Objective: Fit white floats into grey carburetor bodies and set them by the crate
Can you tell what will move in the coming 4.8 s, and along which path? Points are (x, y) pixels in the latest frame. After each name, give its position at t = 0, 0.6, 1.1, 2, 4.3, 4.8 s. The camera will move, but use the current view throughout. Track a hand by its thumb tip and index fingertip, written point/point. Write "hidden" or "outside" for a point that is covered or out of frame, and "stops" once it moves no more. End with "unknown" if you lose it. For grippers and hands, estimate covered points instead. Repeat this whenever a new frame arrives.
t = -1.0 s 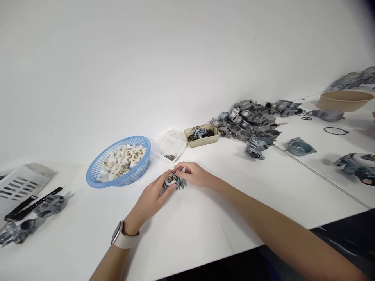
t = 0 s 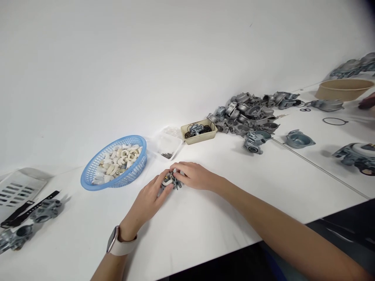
grey carburetor body with white float: (171, 180) (171, 180) (172, 179) (171, 179) outside outside
left hand: (171, 185)/(171, 170) (171, 184)/(171, 171) (171, 184)/(172, 171) (172, 183)/(172, 171) (163, 177)/(166, 170) (163, 178)/(165, 171)
right hand: (177, 173)/(171, 174) (176, 173)/(171, 174) (175, 172)/(170, 173) (174, 181)/(171, 173) outside outside/(344, 94)

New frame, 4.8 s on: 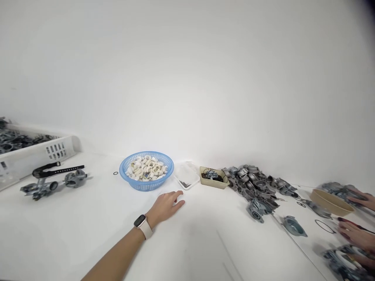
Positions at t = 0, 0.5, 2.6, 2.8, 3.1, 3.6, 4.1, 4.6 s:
grey carburetor body with white float: (348, 263) (331, 255) stops
grey carburetor body: (40, 190) (40, 190) hidden (81, 162) (177, 187) (203, 208) (204, 211) (200, 211)
right hand: (337, 204)/(323, 204) (296, 197)/(298, 197) (213, 201)/(209, 201) (213, 201)/(208, 202) (210, 202)/(206, 197) (208, 208)/(203, 197) (207, 198)/(195, 203) (213, 190)/(203, 195)

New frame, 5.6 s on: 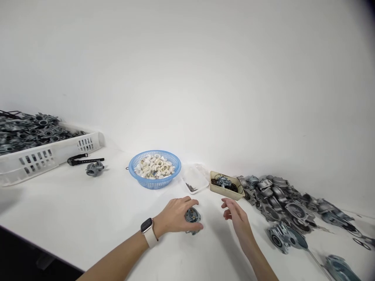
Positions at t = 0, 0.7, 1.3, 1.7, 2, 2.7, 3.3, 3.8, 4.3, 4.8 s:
white plastic float: hidden (158, 169) (161, 167) (197, 195) (202, 200) (189, 203) (187, 209) (190, 212) stops
left hand: (201, 228)/(198, 205) (198, 219)/(197, 206) unknown
right hand: (227, 199)/(222, 201) (160, 171)/(156, 170) (157, 171)/(157, 170) (200, 201)/(200, 197) (203, 204)/(205, 198) (212, 204)/(212, 195) (212, 200)/(210, 196) (208, 199)/(206, 197) (192, 189)/(192, 188) (192, 187)/(191, 188)

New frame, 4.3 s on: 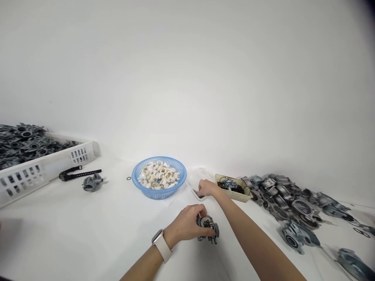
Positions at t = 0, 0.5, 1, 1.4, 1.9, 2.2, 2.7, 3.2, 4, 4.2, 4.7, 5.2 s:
small metal hinge pin: hidden (200, 193) (212, 217) (213, 216) (212, 217) (213, 218) (212, 217) (212, 219) hidden hidden hidden hidden
left hand: (215, 236)/(204, 221) (215, 235)/(204, 221) (214, 232)/(206, 223) (214, 230)/(206, 223) (213, 229)/(206, 222) (213, 227)/(205, 222) (218, 240)/(212, 222) (216, 236)/(209, 220) stops
right hand: (201, 195)/(201, 194) (202, 193)/(201, 195) (214, 215)/(213, 213) (213, 217)/(213, 216) (214, 212)/(211, 219) (215, 211)/(211, 219) (215, 212)/(213, 221) (215, 217)/(212, 223) (214, 225)/(210, 219) (214, 227)/(210, 220) stops

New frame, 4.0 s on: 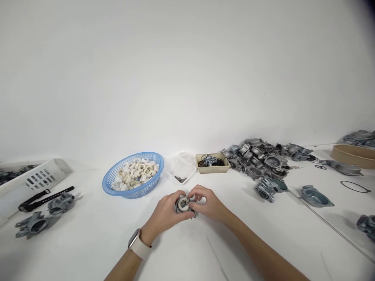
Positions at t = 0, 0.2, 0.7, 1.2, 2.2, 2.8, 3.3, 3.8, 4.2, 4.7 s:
right hand: (192, 204)/(188, 200) (193, 205)/(188, 201) (193, 207)/(188, 201) (194, 206)/(188, 202) (196, 206)/(190, 202) (196, 205)/(190, 203) (196, 204)/(196, 209) (197, 206)/(191, 202) stops

